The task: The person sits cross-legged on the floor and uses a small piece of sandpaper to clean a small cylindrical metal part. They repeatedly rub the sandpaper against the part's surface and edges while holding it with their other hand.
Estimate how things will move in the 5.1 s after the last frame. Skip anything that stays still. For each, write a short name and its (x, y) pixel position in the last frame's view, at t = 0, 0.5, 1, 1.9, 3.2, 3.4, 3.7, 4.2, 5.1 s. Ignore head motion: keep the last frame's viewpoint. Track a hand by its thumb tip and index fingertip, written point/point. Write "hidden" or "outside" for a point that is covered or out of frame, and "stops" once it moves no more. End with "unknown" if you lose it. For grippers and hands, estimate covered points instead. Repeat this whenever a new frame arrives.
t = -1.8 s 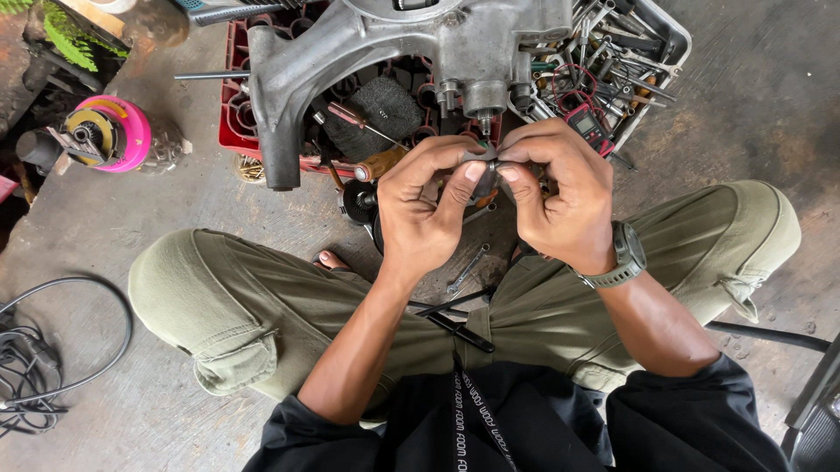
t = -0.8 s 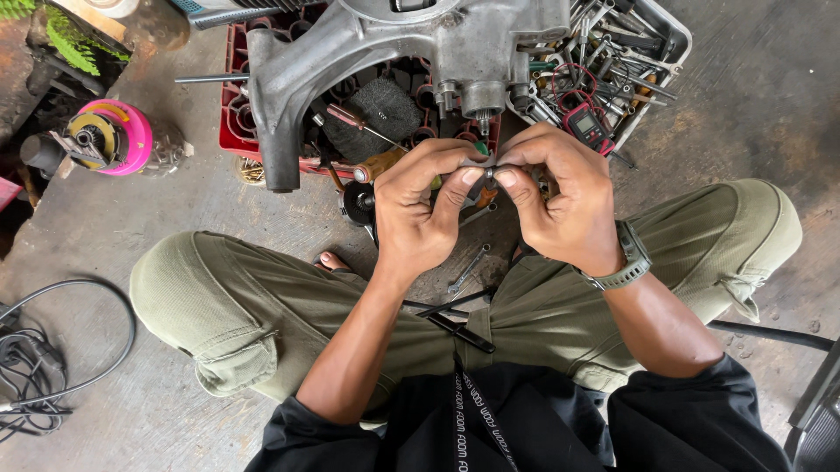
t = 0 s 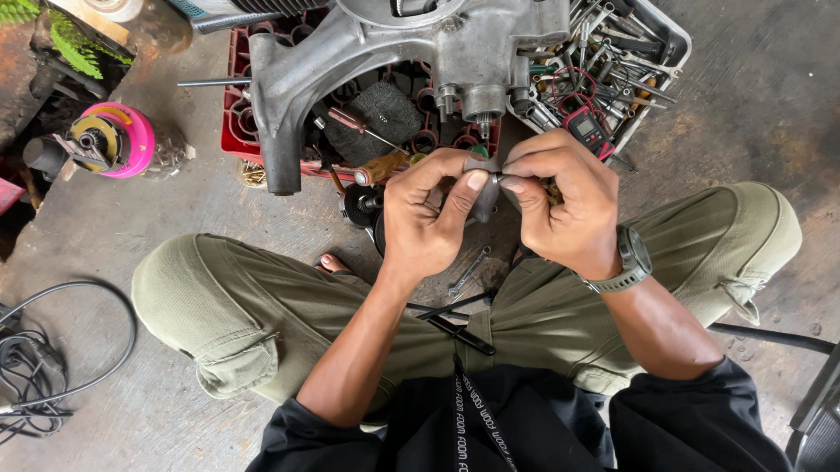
left hand: (472, 167)/(485, 163) (477, 172)/(489, 173) (477, 170)/(489, 167) (480, 176)/(496, 170) (479, 177)/(501, 171) (477, 174)/(498, 169) (476, 175)/(498, 169) (475, 182)/(500, 177) (473, 173)/(481, 160)
right hand: (509, 166)/(506, 171) (507, 168)/(506, 176) (507, 170)/(503, 175) (504, 171)/(501, 182) (507, 168)/(503, 177) (508, 168)/(504, 179) (508, 167)/(504, 176) (509, 161)/(506, 174) (526, 173)/(525, 170)

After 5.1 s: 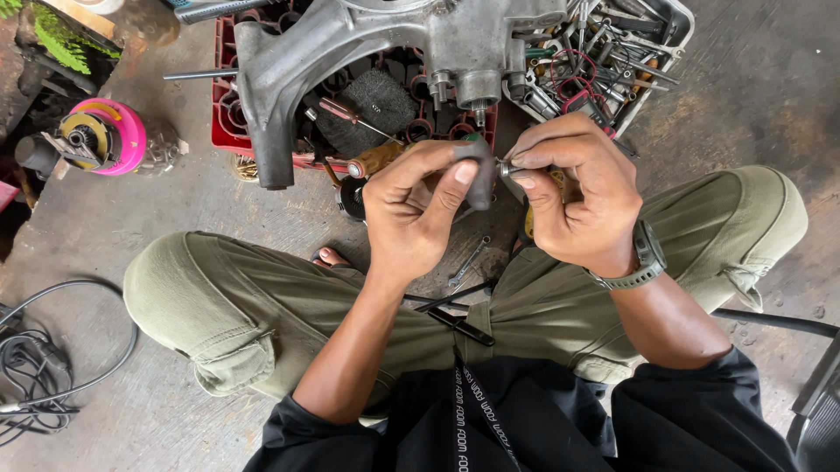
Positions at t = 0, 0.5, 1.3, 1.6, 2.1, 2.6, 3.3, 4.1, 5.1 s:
folded gray sandpaper: (482, 173) (477, 174) (471, 178) (468, 173) (467, 177) (468, 174) (470, 177) (465, 174) (473, 164)
small cylindrical metal part: (507, 168) (495, 167) (488, 169) (476, 186) (478, 178) (480, 175) (481, 169) (472, 181) (495, 161)
left hand: (466, 164)/(474, 150) (463, 159)/(470, 142) (458, 153)/(468, 149) (454, 148)/(466, 148) (453, 151)/(465, 151) (454, 149)/(465, 147) (456, 151)/(466, 146) (454, 151)/(460, 146) (466, 161)/(467, 132)
right hand: (521, 163)/(520, 159) (497, 161)/(502, 161) (497, 167)/(495, 177) (486, 177)/(479, 189) (486, 175)/(484, 184) (488, 176)/(486, 185) (494, 164)/(487, 182) (487, 179)/(473, 190) (502, 166)/(513, 149)

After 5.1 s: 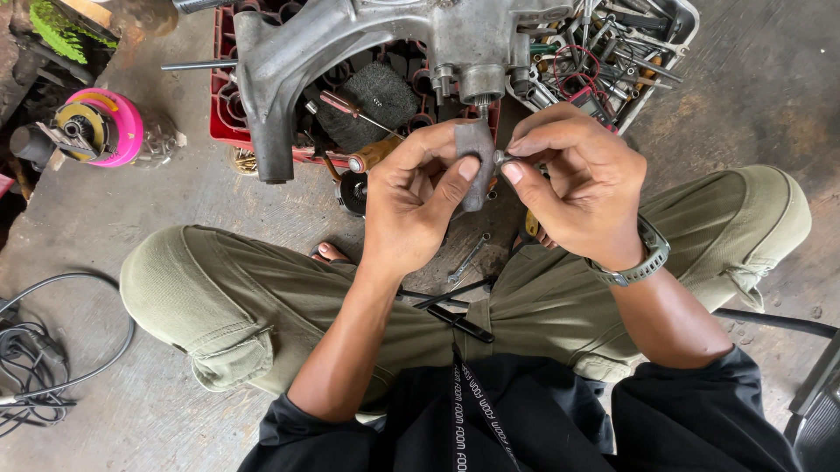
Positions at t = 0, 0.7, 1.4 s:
small cylindrical metal part: (500, 157) (487, 164) (478, 169)
right hand: (507, 163)/(519, 146) (496, 167)/(497, 169) (490, 170)/(484, 178)

